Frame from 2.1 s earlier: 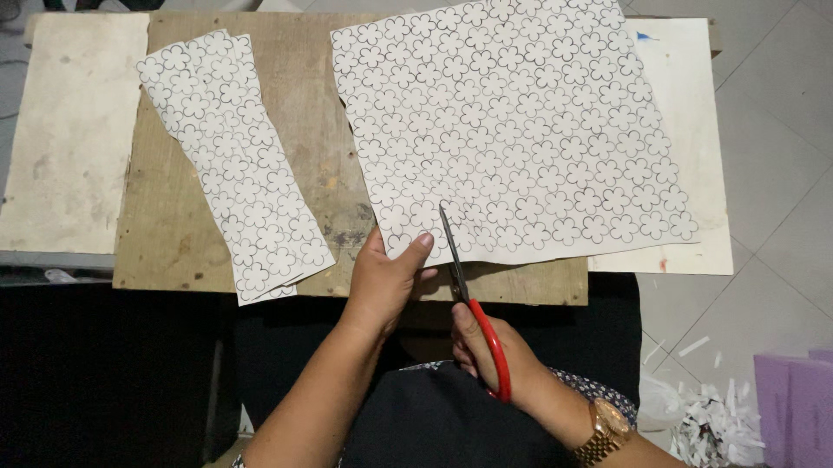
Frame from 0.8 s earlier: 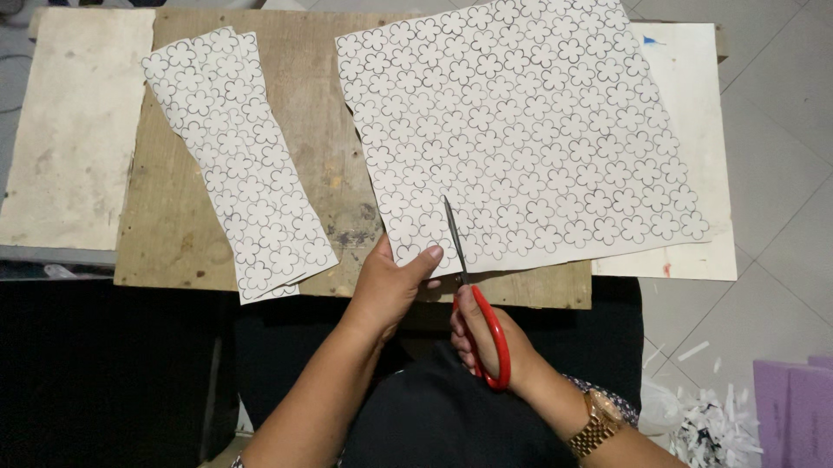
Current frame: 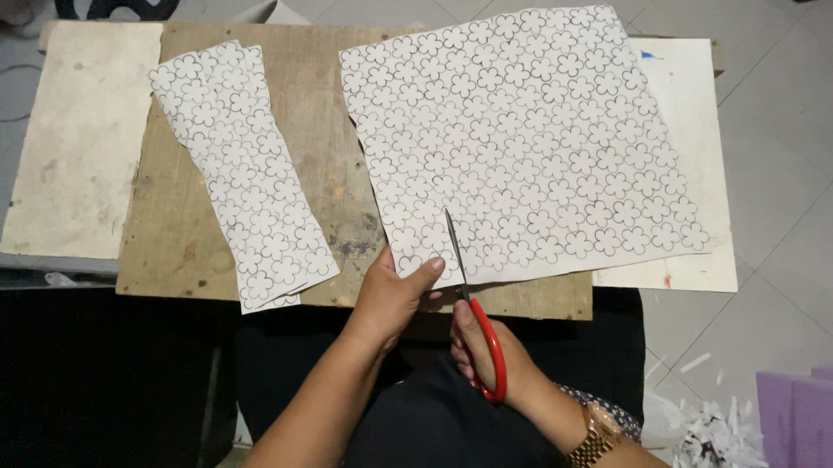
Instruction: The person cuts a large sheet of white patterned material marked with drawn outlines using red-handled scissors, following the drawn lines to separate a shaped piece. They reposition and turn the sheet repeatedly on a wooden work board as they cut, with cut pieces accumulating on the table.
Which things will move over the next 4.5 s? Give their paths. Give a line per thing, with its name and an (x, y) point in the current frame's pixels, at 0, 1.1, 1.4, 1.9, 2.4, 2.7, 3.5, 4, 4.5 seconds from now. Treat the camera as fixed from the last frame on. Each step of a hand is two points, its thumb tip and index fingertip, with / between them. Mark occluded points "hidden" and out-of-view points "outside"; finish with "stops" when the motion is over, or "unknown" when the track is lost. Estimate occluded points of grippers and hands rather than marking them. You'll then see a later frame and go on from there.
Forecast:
red-handled scissors: (469, 298) (460, 290) (459, 291) (458, 294) (458, 287) (458, 285) (457, 281) (457, 290) (457, 298)
large white flower-patterned sheet: (514, 151) (509, 163) (509, 164) (506, 163) (508, 164) (509, 165) (507, 166) (508, 177) (517, 185)
left hand: (439, 260)/(430, 241) (421, 241)/(420, 233) (419, 241)/(419, 235) (420, 241)/(419, 234) (424, 247)/(424, 241) (424, 249)/(423, 243) (423, 250)/(424, 243) (390, 207)/(401, 218) (402, 208)/(408, 210)
right hand: (463, 302)/(462, 347) (459, 292)/(458, 339) (456, 292)/(458, 340) (452, 295)/(457, 343) (455, 287)/(456, 336) (454, 284)/(456, 335) (451, 280)/(453, 331) (452, 289)/(451, 340) (451, 298)/(452, 352)

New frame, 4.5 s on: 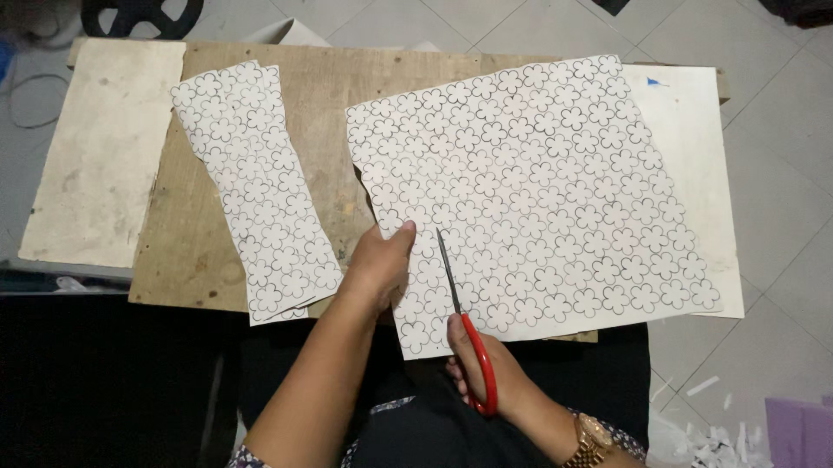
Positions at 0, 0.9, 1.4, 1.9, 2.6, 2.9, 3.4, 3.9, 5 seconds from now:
large white flower-patterned sheet: (523, 204) (519, 203) (518, 205) (516, 206) (515, 208) (514, 208) (514, 209) (510, 215) (508, 220)
left hand: (410, 223)/(415, 225) (416, 236)/(414, 231) (414, 236)/(411, 230) (413, 239)/(412, 231) (416, 244)/(416, 234) (415, 245)/(415, 237) (415, 241)/(407, 239) (406, 223)/(403, 222) (405, 231)/(408, 224)
right hand: (456, 315)/(456, 369) (458, 304)/(448, 355) (461, 306)/(450, 351) (458, 305)/(450, 353) (460, 297)/(465, 359) (458, 300)/(468, 358) (457, 309)/(464, 361) (454, 312)/(459, 357) (448, 308)/(444, 349)

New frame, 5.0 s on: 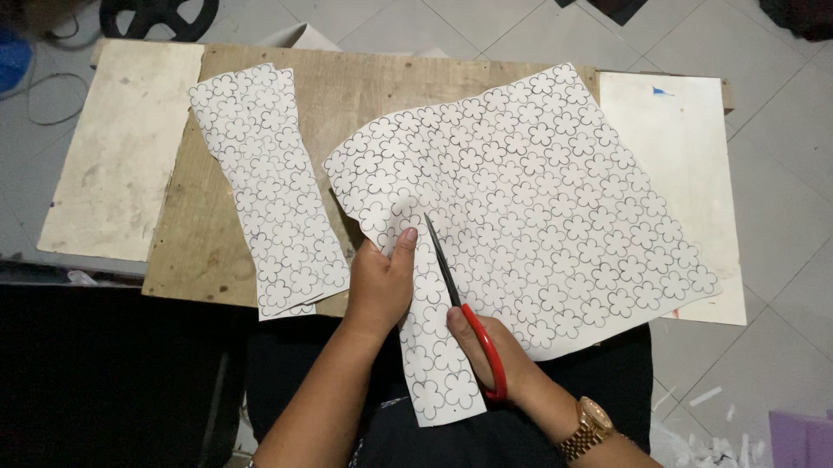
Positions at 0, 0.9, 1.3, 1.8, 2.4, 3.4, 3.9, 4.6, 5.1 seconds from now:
red-handled scissors: (459, 306) (459, 292) (459, 296) (497, 306) (457, 247) (467, 298) (464, 293) (462, 301) (473, 309)
large white flower-patterned sheet: (513, 224) (515, 228) (523, 227) (579, 226) (519, 202) (515, 224) (508, 225) (520, 228) (534, 236)
left hand: (412, 233)/(414, 226) (416, 242)/(422, 238) (402, 204)/(392, 195) (491, 175)/(493, 157) (411, 133)/(412, 128) (414, 196)/(416, 173) (412, 195)/(422, 189) (407, 169)/(424, 160) (416, 197)/(433, 177)
right hand: (452, 310)/(446, 350) (455, 295)/(451, 341) (454, 298)/(453, 341) (489, 319)/(470, 334) (457, 267)/(445, 298) (459, 311)/(422, 310) (456, 304)/(430, 316) (450, 321)/(418, 304) (473, 335)/(415, 308)

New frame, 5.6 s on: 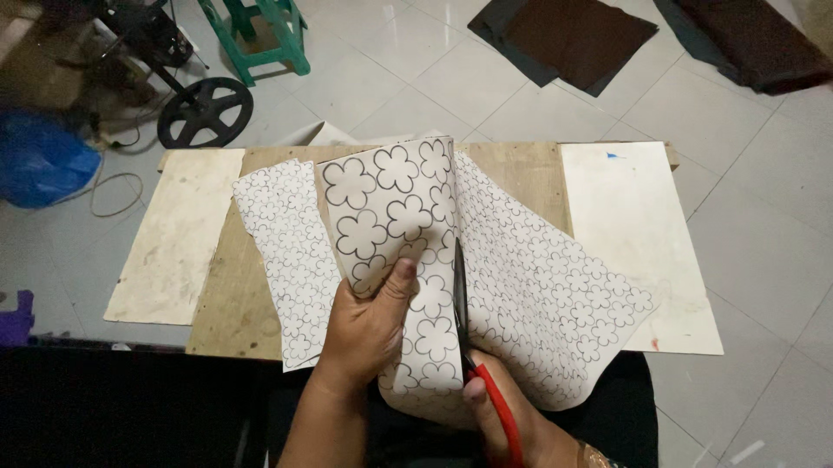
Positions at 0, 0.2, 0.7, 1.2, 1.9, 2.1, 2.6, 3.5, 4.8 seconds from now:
red-handled scissors: (470, 358) (466, 359) (464, 356) (464, 353) (473, 345) (473, 343) (474, 340) (473, 339) (467, 351)
large white flower-patterned sheet: (510, 281) (507, 282) (508, 286) (508, 285) (521, 285) (521, 285) (523, 285) (527, 290) (528, 293)
left hand: (409, 268)/(419, 249) (406, 266)/(417, 258) (398, 266)/(413, 269) (402, 269)/(417, 249) (419, 270)/(440, 256) (420, 269)/(440, 245) (421, 266)/(439, 243) (380, 267)/(408, 249) (409, 266)/(425, 252)
right hand: (470, 379)/(422, 365) (471, 380)/(420, 365) (466, 376)/(451, 395) (463, 367)/(451, 394) (468, 356)/(433, 371) (474, 356)/(434, 369) (465, 354)/(433, 365) (456, 349)/(439, 366) (461, 369)/(423, 372)

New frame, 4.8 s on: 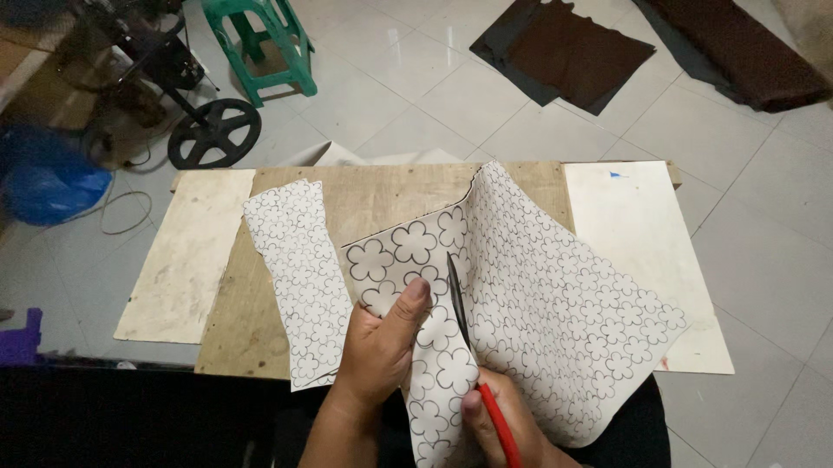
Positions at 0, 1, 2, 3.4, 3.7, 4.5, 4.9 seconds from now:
red-handled scissors: (475, 371) (468, 363) (462, 343) (450, 357) (449, 351) (427, 324) (460, 324)
white flower-patterned strip: hidden hidden hidden hidden hidden (402, 351) (338, 330)
left hand: (417, 286)/(433, 271) (408, 277)/(428, 266) (416, 279)/(436, 271) (398, 264)/(393, 286) (404, 268)/(399, 286) (378, 258)/(383, 271) (304, 241)/(321, 243)
right hand: (470, 389)/(431, 392) (458, 377)/(440, 391) (450, 353)/(449, 383) (447, 375)/(453, 405) (445, 366)/(446, 394) (416, 335)/(432, 371) (443, 341)/(447, 358)

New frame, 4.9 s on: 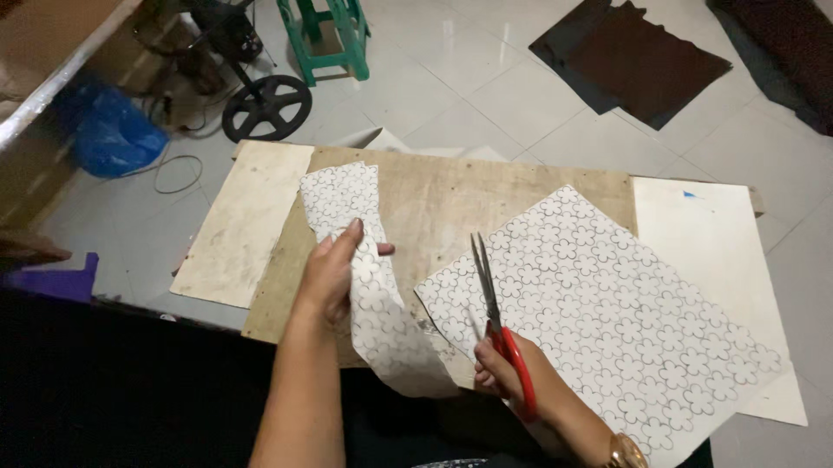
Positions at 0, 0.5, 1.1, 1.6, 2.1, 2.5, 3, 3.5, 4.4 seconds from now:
red-handled scissors: (497, 328) (539, 339) (724, 335) (621, 353) (606, 353) (613, 351) (587, 329) (587, 398) (552, 400)
large white flower-patterned sheet: (596, 328) (596, 328) (564, 325) (559, 290) (556, 292) (558, 286) (558, 266) (556, 261) (554, 254)
white flower-patterned strip: (381, 316) (369, 286) (359, 284) stops
left hand: (355, 222)/(370, 227) (377, 249)/(302, 221) (499, 375)/(457, 314) (476, 274)/(450, 237) (496, 351)/(450, 307) (493, 374)/(483, 359) (477, 333)/(480, 326) (501, 337)/(504, 334) (519, 335)/(516, 324)
right hand: (478, 342)/(479, 359) (517, 355)/(520, 369) (686, 343)/(719, 367) (613, 377)/(642, 381) (598, 374)/(632, 376) (603, 373)/(641, 381) (578, 346)/(617, 352) (572, 422)/(597, 434) (556, 402)/(536, 445)

